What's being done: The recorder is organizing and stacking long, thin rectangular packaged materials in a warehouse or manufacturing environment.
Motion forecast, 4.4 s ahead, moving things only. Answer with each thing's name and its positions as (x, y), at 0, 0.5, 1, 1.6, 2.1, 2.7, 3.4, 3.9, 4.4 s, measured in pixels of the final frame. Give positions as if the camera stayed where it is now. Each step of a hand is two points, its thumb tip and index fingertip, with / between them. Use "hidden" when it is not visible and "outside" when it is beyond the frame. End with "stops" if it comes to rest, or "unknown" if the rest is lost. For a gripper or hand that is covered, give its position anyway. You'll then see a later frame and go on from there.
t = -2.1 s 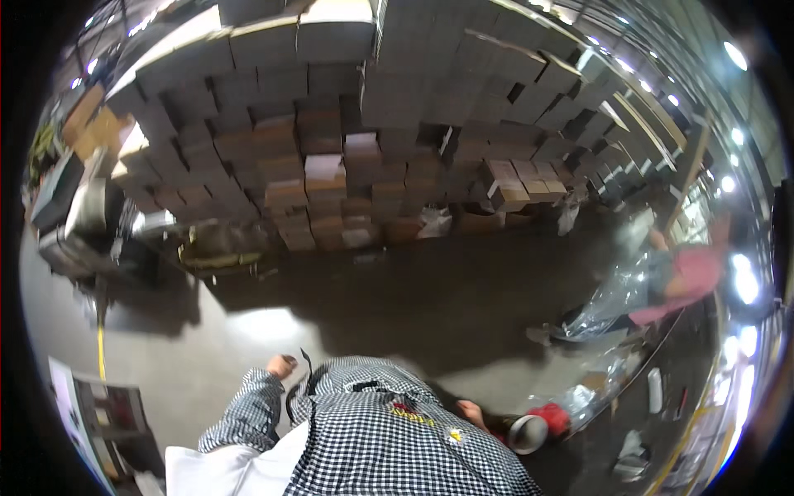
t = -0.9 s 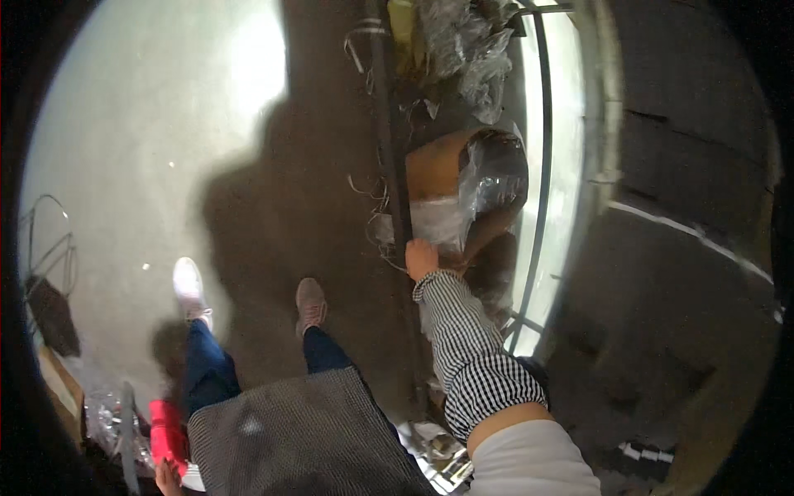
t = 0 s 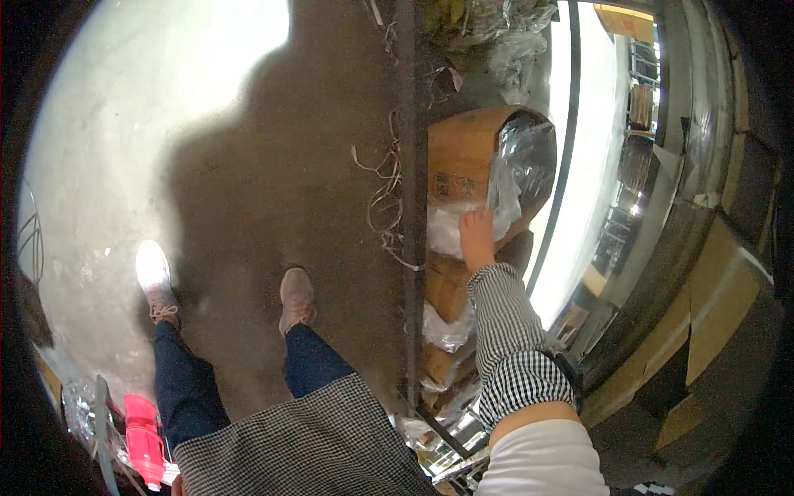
bunch of clear plastic bags: (462, 226) (460, 241) (331, 252) hidden hidden hidden hidden hidden hidden
left hand: (172, 436)/(176, 430) (176, 457)/(178, 451) (141, 440)/(128, 418) unknown
right hand: (463, 229)/(462, 211) (463, 237)/(464, 223) (316, 306)/(319, 284) unknown

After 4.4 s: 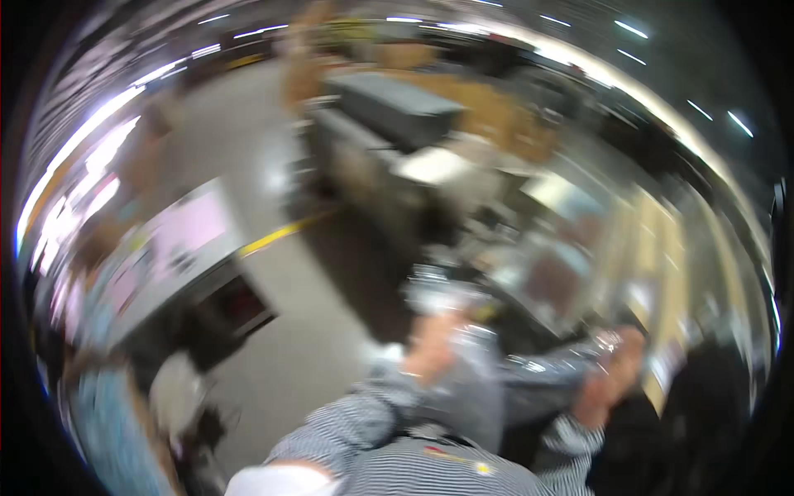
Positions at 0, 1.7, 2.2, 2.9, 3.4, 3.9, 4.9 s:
bunch of clear plastic bags: (465, 353) (586, 402) (625, 401) (597, 374) (606, 371) (550, 400) (512, 269)
long strapped cardboard bundle: (666, 285) (666, 285) (666, 285) (677, 323) (665, 345) (657, 270) (521, 343)
left hand: (476, 321)/(484, 319) (592, 397)/(608, 400) (632, 391)/(636, 388) (623, 348)/(626, 350) (633, 364)/(630, 362) (562, 399)/(561, 389) (533, 268)/(545, 249)
right hand: (621, 339)/(618, 341) (620, 432)/(624, 430) (658, 416)/(659, 416) (656, 384)/(656, 382) (654, 385)/(645, 396) (573, 419)/(573, 418) (498, 407)/(538, 382)

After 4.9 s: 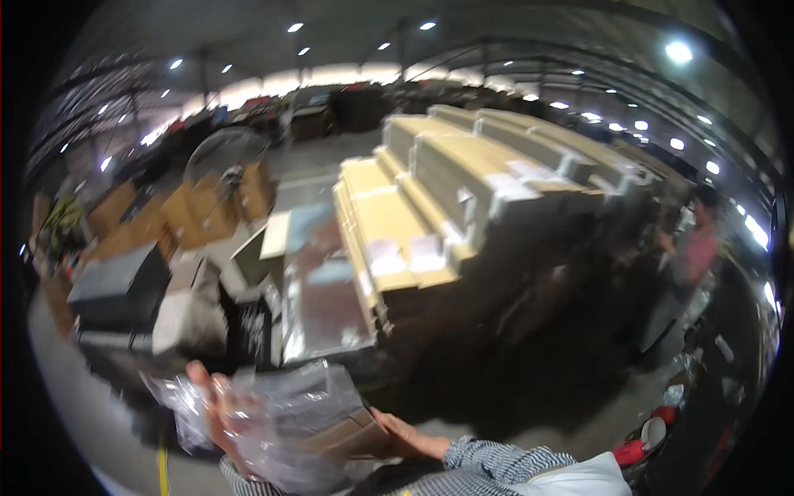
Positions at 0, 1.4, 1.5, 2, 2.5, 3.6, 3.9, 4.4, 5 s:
bunch of clear plastic bags: (205, 415) (261, 447) (262, 446) (298, 400) (372, 383) (376, 389) (390, 392) (398, 413) (396, 410)
long strapped cardboard bundle: (316, 415) (289, 299) (305, 304) stops
long strapped cardboard bundle: (376, 223) (376, 223) (376, 223) (375, 240) (392, 282) stops
left hand: (212, 402)/(217, 369) (242, 428)/(229, 418) (245, 422)/(232, 413) (276, 358)/(285, 350) (356, 347)/(359, 346) (360, 367)/(353, 370) (382, 366)/(377, 372) (358, 397)/(372, 403) (394, 390)/(396, 384)
right hand: (380, 452)/(375, 414) (278, 307)/(281, 281) (314, 290)/(322, 259) (395, 311)/(404, 286) (412, 352)/(411, 354) (402, 341)/(400, 341) (426, 344)/(433, 352) (447, 380)/(435, 378) (464, 369)/(462, 369)

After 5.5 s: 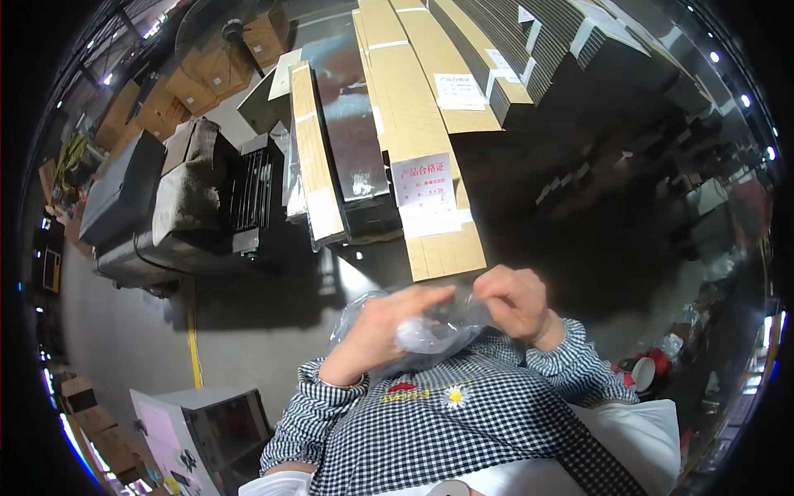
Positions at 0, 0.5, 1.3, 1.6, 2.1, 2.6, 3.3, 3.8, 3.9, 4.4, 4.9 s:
bunch of clear plastic bags: (416, 335) (398, 326) (391, 290) (393, 275) (382, 275) (380, 273) (386, 295) (382, 278) (376, 278) (390, 260) (370, 302)
long strapped cardboard bundle: (412, 130) (412, 130) (412, 130) (412, 130) (412, 130) (412, 130) (397, 109) (402, 107) (410, 118) (399, 108) (400, 29)
left hand: (430, 329)/(443, 297) (379, 309)/(395, 295) (398, 231)/(394, 233) (387, 220)/(382, 218) (379, 242)/(379, 241) (381, 232)/(378, 230) (395, 259)/(393, 250) (382, 222)/(387, 215) (388, 219)/(392, 212) (406, 257)/(402, 255) (380, 292)/(371, 265)
right hand: (486, 298)/(485, 295) (487, 286)/(491, 281) (479, 227)/(478, 226) (463, 209)/(462, 206) (459, 222)/(457, 216) (454, 226)/(455, 223) (471, 217)/(471, 213) (473, 197)/(471, 193) (478, 198)/(475, 196) (462, 235)/(462, 248) (439, 254)/(436, 253)

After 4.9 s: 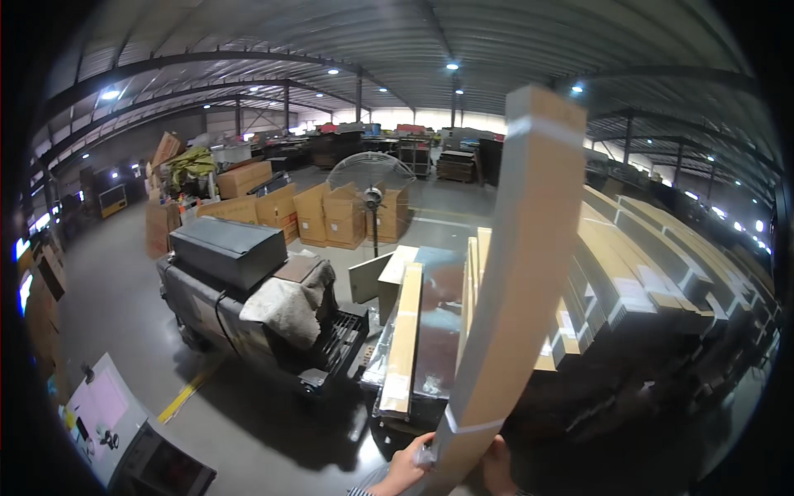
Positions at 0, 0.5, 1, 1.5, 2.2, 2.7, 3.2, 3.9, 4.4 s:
bunch of clear plastic bags: (419, 461) (368, 469) (354, 468) (276, 406) (376, 422) (358, 402) (309, 328) (359, 401) (387, 451)
long strapped cardboard bundle: (403, 337) (403, 337) (403, 337) (403, 337) (401, 332) (402, 325) (397, 321) stops
long strapped cardboard bundle: (515, 285) (470, 387) (398, 469) (421, 364) (430, 341) (429, 331) (420, 327) stops
long strapped cardboard bundle: (496, 304) (496, 304) (496, 304) (496, 304) (496, 304) (496, 304) (496, 304) (497, 309) (483, 342)
left hand: (430, 457)/(432, 437) (414, 460)/(416, 434) (370, 454)/(372, 443) (253, 366)/(266, 337) (393, 417)/(389, 411) (376, 399)/(377, 393) (319, 276)/(319, 270) (374, 408)/(380, 397) (402, 410)/(409, 413)
right hand: (482, 447)/(480, 446) (468, 452)/(461, 446) (432, 462)/(452, 441) (375, 452)/(385, 430) (422, 375)/(449, 362) (435, 359)/(440, 352) (427, 336)/(434, 317) (473, 371)/(488, 352) (403, 445)/(409, 445)

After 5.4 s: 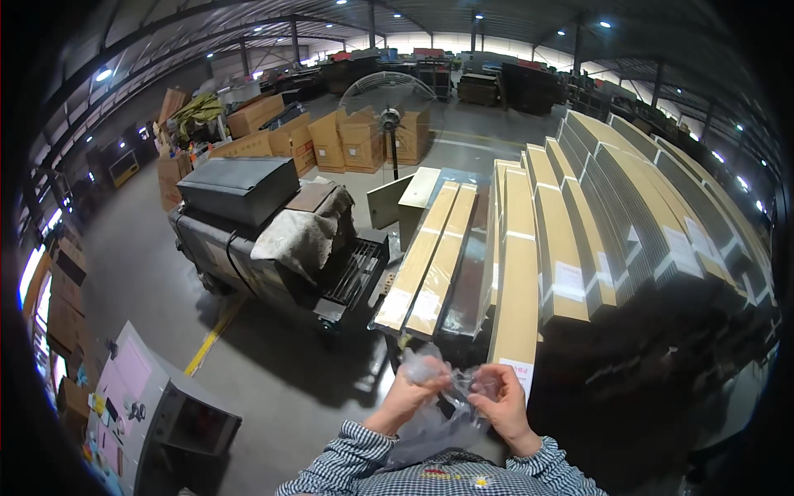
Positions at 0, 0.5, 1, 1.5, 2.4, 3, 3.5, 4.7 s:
bunch of clear plastic bags: (434, 403) (450, 414) (449, 442) (457, 431) (464, 390) (448, 380) (453, 387) (388, 414)
long strapped cardboard bundle: (520, 279) (520, 279) (520, 279) (520, 279) (524, 262) (517, 272) (509, 250) (422, 401)
left hand: (449, 382)/(449, 375) (458, 386)/(461, 379) (421, 430)/(438, 430) (461, 417)/(474, 410) (479, 365)/(481, 353) (472, 378)/(468, 375) (461, 389)/(465, 377) (401, 391)/(407, 379)
right hand: (480, 386)/(484, 381) (524, 389)/(525, 395) (526, 444)/(522, 450) (527, 426)/(526, 427) (535, 371)/(534, 368) (524, 373)/(517, 383) (504, 388)/(501, 389) (461, 389)/(465, 382)

